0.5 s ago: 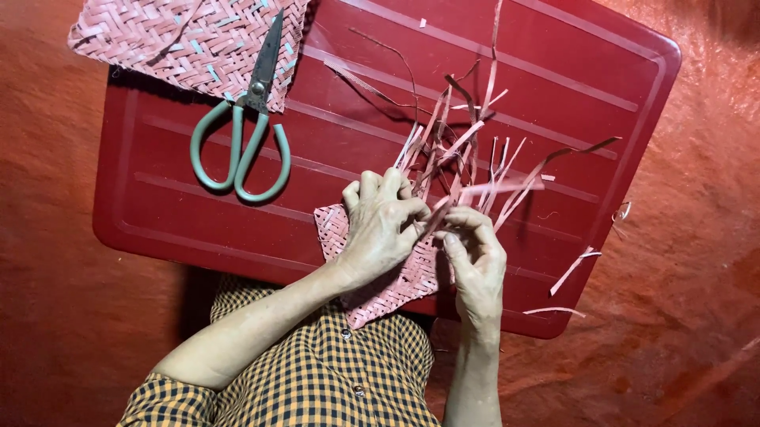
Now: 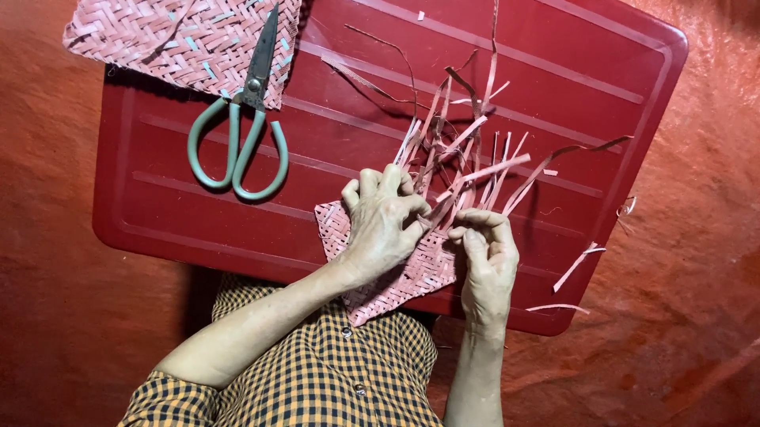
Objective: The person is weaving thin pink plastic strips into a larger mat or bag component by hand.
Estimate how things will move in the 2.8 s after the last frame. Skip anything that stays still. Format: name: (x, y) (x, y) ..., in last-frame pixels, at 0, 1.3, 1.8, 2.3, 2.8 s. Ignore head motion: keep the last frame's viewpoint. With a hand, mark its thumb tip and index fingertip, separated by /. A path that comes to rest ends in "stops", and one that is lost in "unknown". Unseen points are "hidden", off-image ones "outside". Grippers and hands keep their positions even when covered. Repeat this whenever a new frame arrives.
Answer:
left hand: (427, 222)/(420, 221) (424, 225)/(420, 219) (414, 216)/(415, 219) (412, 225)/(410, 213) (413, 219)/(415, 208)
right hand: (467, 227)/(470, 215) (433, 237)/(435, 211) (434, 244)/(424, 231) (431, 226)/(434, 216) (426, 222)/(437, 213)

